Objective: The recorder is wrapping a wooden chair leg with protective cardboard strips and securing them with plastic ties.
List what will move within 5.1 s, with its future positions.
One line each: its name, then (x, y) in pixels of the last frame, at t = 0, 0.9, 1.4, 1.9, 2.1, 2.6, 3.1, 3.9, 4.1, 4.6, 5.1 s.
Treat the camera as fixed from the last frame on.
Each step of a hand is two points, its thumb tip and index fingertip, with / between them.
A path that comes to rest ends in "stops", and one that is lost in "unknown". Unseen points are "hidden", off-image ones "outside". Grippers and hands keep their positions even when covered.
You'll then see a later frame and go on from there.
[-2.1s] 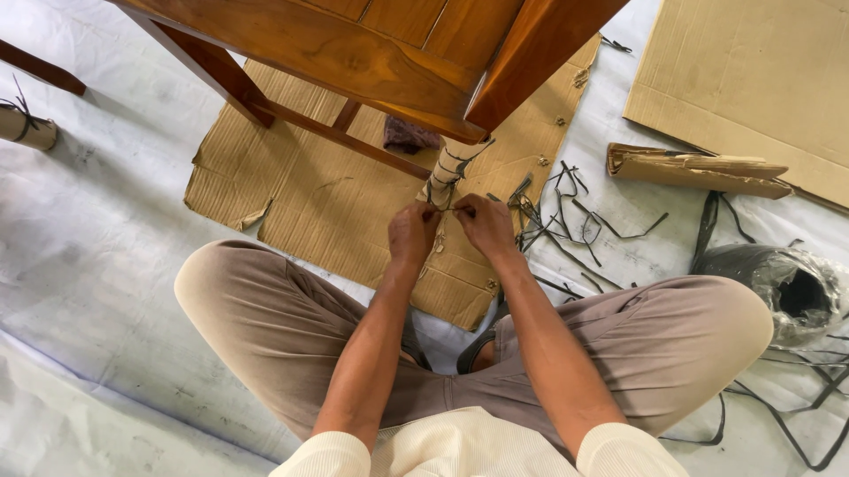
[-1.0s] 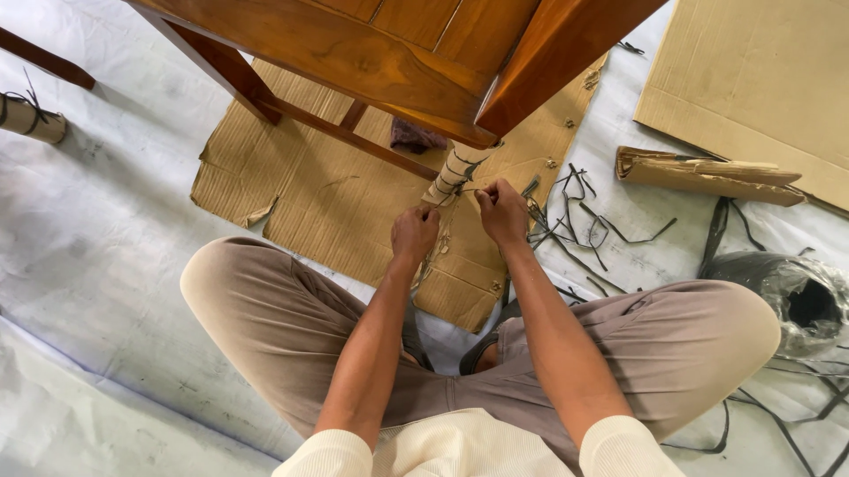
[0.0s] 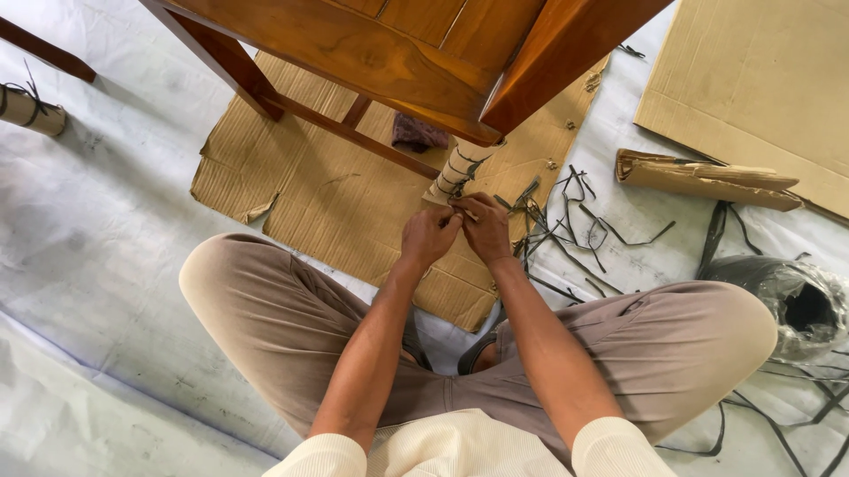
black plastic tie: (454, 201) (453, 198) (449, 199) (446, 198) (448, 198) (450, 200) (451, 199) (451, 193) (453, 190) (454, 194) (450, 185)
left hand: (461, 215)/(453, 223) (444, 201)/(442, 201) (442, 200)/(442, 199) (442, 198)/(442, 204) (442, 199)/(444, 203) (441, 198)/(444, 197) (447, 200)/(443, 198) (442, 192)/(442, 184) (444, 194)/(443, 187) (442, 197)/(440, 189) (450, 206)/(453, 182)
right hand: (456, 209)/(451, 200) (455, 205)/(459, 200) (454, 205)/(456, 200) (453, 209)/(451, 200) (453, 208)/(452, 200) (454, 207)/(450, 205) (455, 209)/(451, 203) (448, 201)/(452, 208) (448, 200)/(452, 208) (457, 214)/(458, 208) (464, 225)/(469, 218)

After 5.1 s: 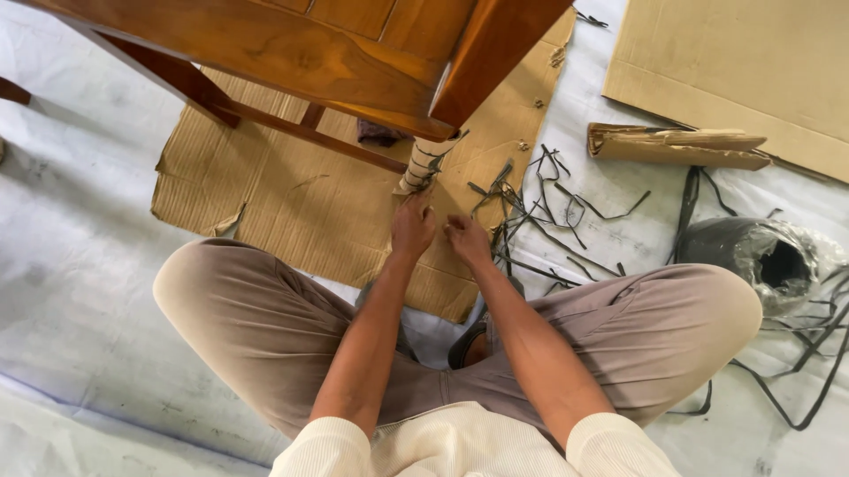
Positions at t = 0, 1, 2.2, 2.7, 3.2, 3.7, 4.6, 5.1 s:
black plastic tie: hidden hidden (513, 206) (529, 209) (524, 195) (482, 210) (468, 216) (455, 205)
left hand: (430, 208)/(431, 185) (419, 206)/(414, 189) (424, 195)/(419, 177) (454, 218)/(453, 212) (468, 222)/(466, 216) (479, 202)/(485, 206) (459, 207)/(463, 215) (417, 199)/(421, 204)
right hand: (447, 225)/(452, 218) (438, 190)/(430, 190) (502, 213)/(496, 216) (536, 212)/(536, 208) (528, 206)/(528, 198) (494, 218)/(491, 213) (474, 219)/(472, 223) (480, 207)/(484, 216)

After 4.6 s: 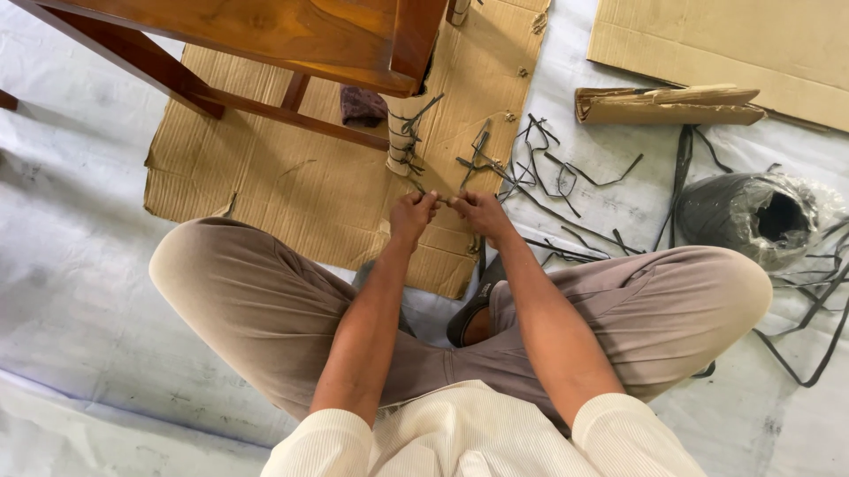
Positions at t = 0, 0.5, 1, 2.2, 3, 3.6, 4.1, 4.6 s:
black plastic tie: (444, 200) (431, 190) (393, 161) (384, 158) (398, 184) (411, 200) stops
left hand: (434, 192)/(440, 200) (393, 186)/(398, 191) (379, 164)/(372, 157) (368, 175)/(360, 170) (400, 201)/(397, 181) (413, 208)/(410, 211) (420, 213)/(417, 216) (417, 215)/(411, 218)
right hand: (450, 203)/(449, 207) (456, 191)/(461, 199) (458, 150)/(462, 153) (443, 155)/(445, 159) (433, 214)/(433, 217) (428, 222)/(428, 225) (414, 232)/(414, 229) (416, 206)/(420, 202)

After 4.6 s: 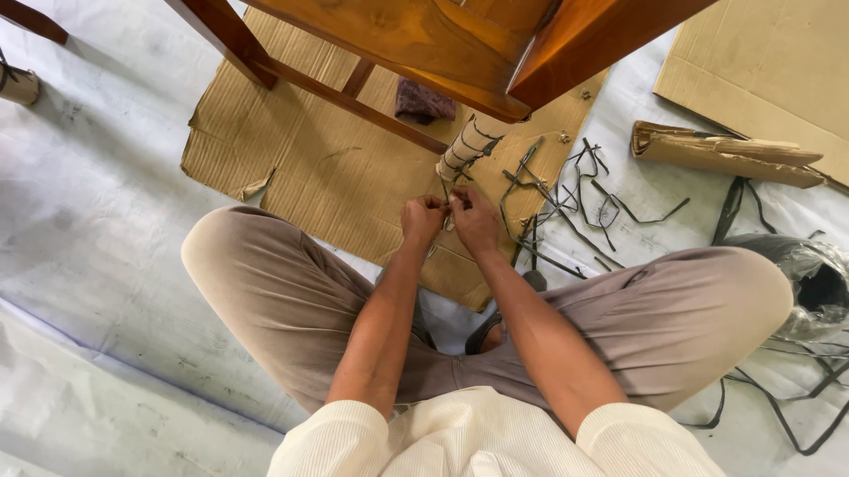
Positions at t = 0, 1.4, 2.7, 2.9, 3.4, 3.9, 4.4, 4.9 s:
left hand: (450, 206)/(443, 208) (439, 185)/(444, 183) (437, 194)/(436, 191) (430, 194)/(430, 188) (425, 191)/(423, 190) (430, 198)/(440, 178) (435, 196)/(444, 191) (442, 196)/(442, 191)
right hand: (454, 196)/(457, 193) (451, 191)/(451, 190) (461, 192)/(463, 190) (466, 187)/(472, 187) (474, 184)/(478, 181) (471, 193)/(475, 195) (455, 195)/(451, 190) (447, 192)/(446, 186)

